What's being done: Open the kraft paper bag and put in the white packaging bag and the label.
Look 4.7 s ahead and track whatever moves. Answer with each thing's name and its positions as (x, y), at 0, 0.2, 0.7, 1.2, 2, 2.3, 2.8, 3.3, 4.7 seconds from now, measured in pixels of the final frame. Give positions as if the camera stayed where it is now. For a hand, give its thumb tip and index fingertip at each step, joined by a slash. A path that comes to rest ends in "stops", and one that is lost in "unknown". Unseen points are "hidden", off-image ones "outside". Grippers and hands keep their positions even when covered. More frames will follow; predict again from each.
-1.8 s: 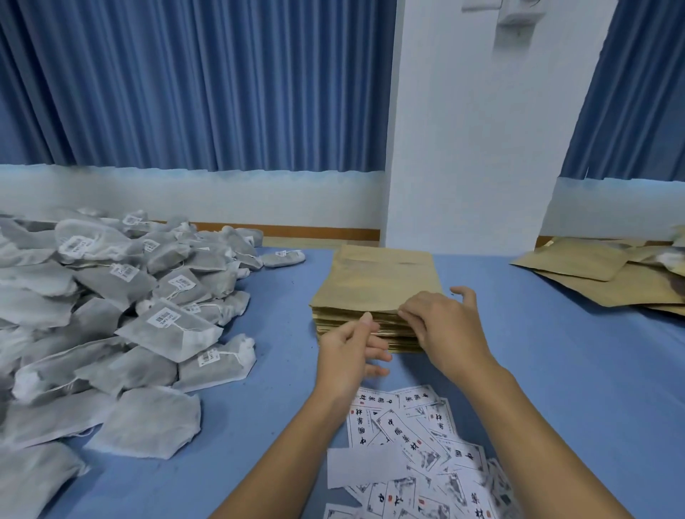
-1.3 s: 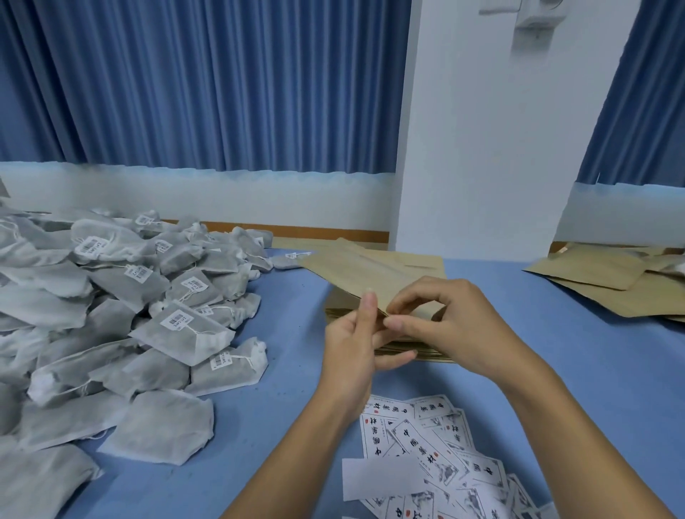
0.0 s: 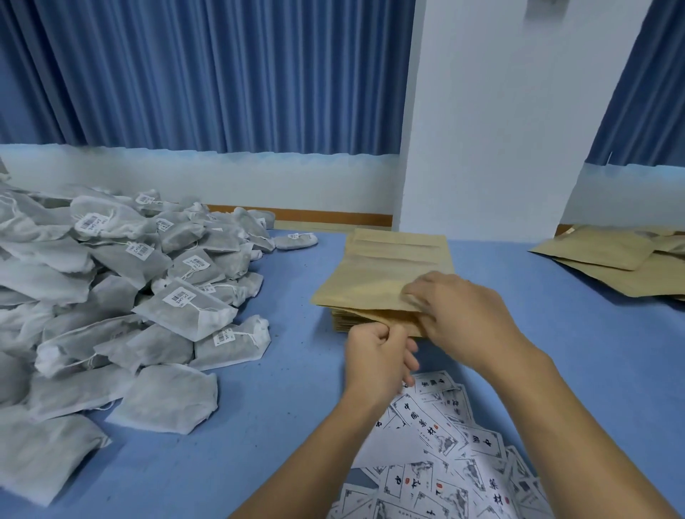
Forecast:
kraft paper bag: (380, 278) (390, 283) (385, 281) (384, 283) (385, 281) (386, 272) (370, 284) (383, 264) (371, 259)
printed paper label: hidden hidden (380, 381) (356, 396) (412, 357) (392, 325) hidden hidden hidden
white sachet: (232, 344) (232, 344) (232, 344) (232, 344) (232, 344) (232, 344) (232, 344) (232, 344) (370, 293)
left hand: (395, 335)/(411, 356) (397, 352)/(410, 375) (424, 433)/(438, 407) (435, 453)/(419, 424) (372, 370)/(388, 362) (370, 331)/(380, 326) (400, 310)/(398, 294) (382, 309)/(376, 321) (359, 308)/(378, 303)
right hand: (420, 304)/(407, 295) (462, 263)/(450, 240) (450, 312)/(409, 277) (445, 317)/(401, 286) (448, 309)/(398, 276) (428, 302)/(394, 274) (434, 304)/(395, 277) (430, 286)/(396, 254) (406, 295)/(378, 265)

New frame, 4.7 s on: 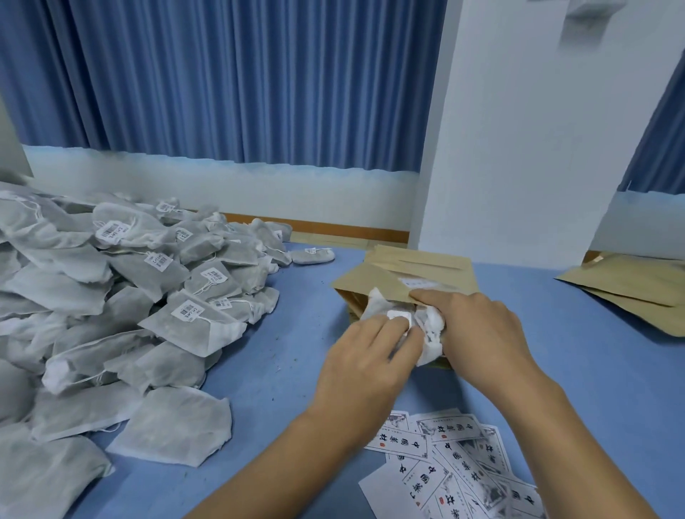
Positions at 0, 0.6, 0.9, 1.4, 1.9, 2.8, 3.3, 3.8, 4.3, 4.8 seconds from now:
white sachet: (193, 323) (193, 323) (193, 323) (282, 298) (426, 341) hidden hidden hidden hidden hidden
white sachet: (250, 304) (250, 304) (250, 304) (250, 304) (250, 304) (302, 307) (354, 289) (434, 322) (432, 309) (419, 314)
white sachet: (213, 280) (213, 280) (213, 280) (213, 280) (213, 280) (213, 280) (213, 280) (213, 280) (213, 280) (275, 332)
left hand: (389, 338)/(409, 333) (425, 306)/(430, 295) (328, 303)/(331, 296) (277, 325)/(274, 285) (389, 351)/(411, 316) (309, 312)/(299, 294) (342, 307)/(326, 279) (397, 342)/(408, 326) (405, 329)/(411, 328) (289, 361)/(283, 328)
right hand: (438, 324)/(407, 290) (452, 308)/(410, 267) (456, 311)/(413, 276) (453, 313)/(409, 278) (421, 313)/(400, 280) (453, 306)/(409, 274) (455, 308)/(417, 277) (447, 304)/(410, 274) (461, 300)/(422, 267) (455, 302)/(421, 274)

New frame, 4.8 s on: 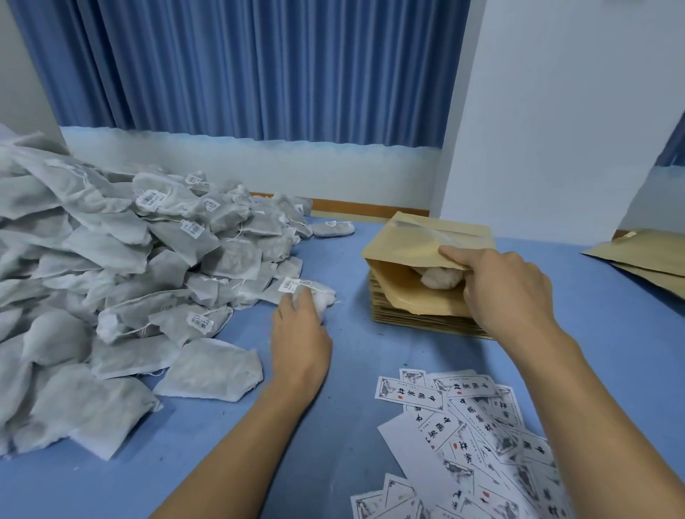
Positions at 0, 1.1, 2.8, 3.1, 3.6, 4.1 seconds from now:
kraft paper bag: (426, 257) (430, 249) (438, 247) (428, 259) (439, 244) (419, 275)
white sachet: (301, 292) (305, 293) (472, 278) hidden hidden hidden
left hand: (313, 322)/(308, 292) (449, 273)/(452, 267) (445, 274)/(444, 279) unknown
right hand: (476, 267)/(442, 240) (486, 263)/(449, 228) (500, 263)/(455, 229) (488, 268)/(433, 232) (501, 257)/(469, 219) (425, 351)/(399, 315)

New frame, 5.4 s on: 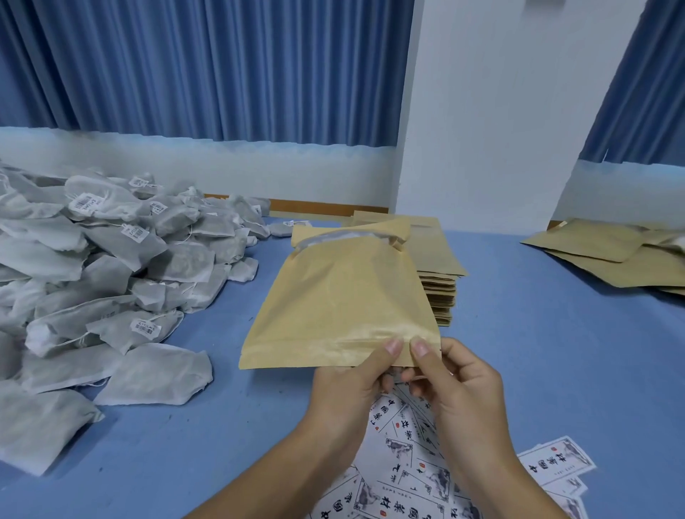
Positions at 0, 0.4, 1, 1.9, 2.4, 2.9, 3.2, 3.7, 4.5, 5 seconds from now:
kraft paper bag: (345, 297) (363, 297) (386, 295) (411, 295) (426, 298) (438, 298) (439, 296) (534, 305) (575, 289) (575, 289)
left hand: (399, 341)/(399, 365) (402, 341)/(398, 350) (398, 333)/(393, 337) (396, 336)/(392, 346) (404, 347)/(394, 360) (394, 337)/(401, 365) (369, 323)/(402, 367) (480, 313)/(483, 317) (480, 293)/(487, 292) (379, 275)/(373, 285)
right hand: (416, 344)/(406, 352) (422, 342)/(415, 349) (425, 344)/(424, 348) (415, 343)/(414, 352) (408, 346)/(413, 364) (404, 347)/(410, 366) (451, 331)/(431, 332) (535, 331)/(538, 328) (498, 316)/(503, 292) (396, 274)/(398, 280)

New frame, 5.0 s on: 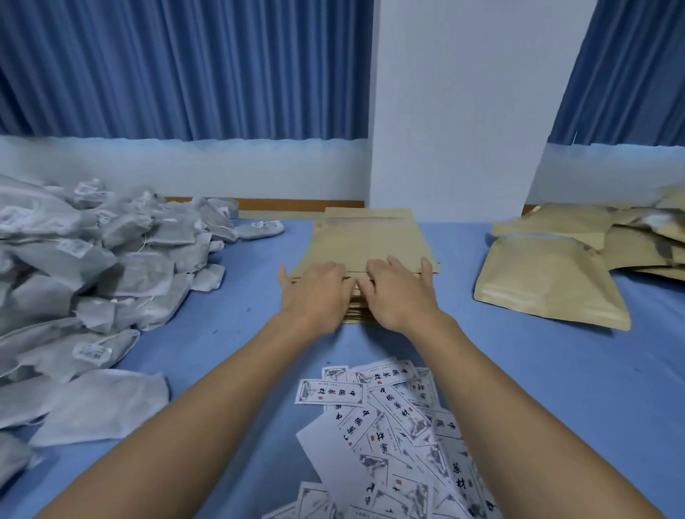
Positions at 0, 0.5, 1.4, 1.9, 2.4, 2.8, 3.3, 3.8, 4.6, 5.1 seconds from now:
kraft paper bag: (366, 240) (361, 247) (311, 287) (318, 287) (324, 281) (340, 286) (328, 265) (323, 250) (332, 267) (336, 265)
printed paper label: (330, 393) (330, 393) (330, 393) (330, 393) (330, 393) (330, 393) (330, 393) (330, 393) (307, 393) (295, 393)
left hand: (347, 276)/(342, 286) (318, 279)/(320, 288) (314, 316)/(347, 333) (330, 332)/(327, 353) (308, 324)/(323, 355) (328, 334)/(329, 372) (327, 325)/(338, 314) (365, 268)/(365, 245) (384, 375)/(384, 372) (377, 392)/(368, 397)
right hand: (365, 274)/(369, 279) (385, 284)/(372, 290) (323, 353)/(323, 324) (335, 337)/(329, 337) (342, 329)/(341, 328) (378, 322)/(355, 309) (383, 307)/(363, 296) (387, 270)/(346, 218) (403, 295)/(360, 267) (397, 294)/(354, 260)

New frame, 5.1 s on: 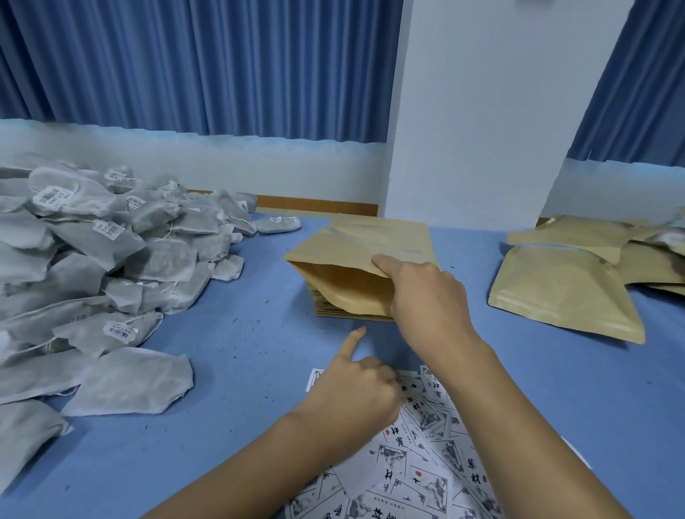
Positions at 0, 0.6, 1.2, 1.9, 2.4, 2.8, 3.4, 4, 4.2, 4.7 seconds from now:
kraft paper bag: (359, 262) (362, 257) (372, 247) (365, 257) (355, 255) (352, 254) (353, 253) (352, 247) (353, 243) (350, 250)
printed paper label: (318, 381) (372, 305) (376, 275) (379, 246) (353, 241) (350, 241) (351, 240) (350, 242) (356, 237) (351, 244)
white sachet: hidden hidden hidden hidden hidden (279, 280) (288, 288) (319, 266) (333, 271) (344, 276)
white sachet: hidden hidden hidden hidden hidden hidden hidden (349, 317) (345, 336) (327, 373)
left hand: (396, 386)/(385, 391) (335, 308)/(343, 297) (366, 312)/(365, 318) (346, 275)/(335, 300) (215, 288)/(174, 261) (263, 305)/(242, 276) (259, 279)/(263, 276) (328, 286)/(333, 277) (339, 312)/(344, 300) (336, 285)/(336, 272)
right hand: (420, 293)/(379, 258) (419, 289)/(384, 258) (414, 285)/(381, 258) (408, 285)/(382, 263) (384, 278)/(357, 248) (385, 272)/(358, 242) (392, 272)/(363, 242) (390, 265)/(358, 246) stops

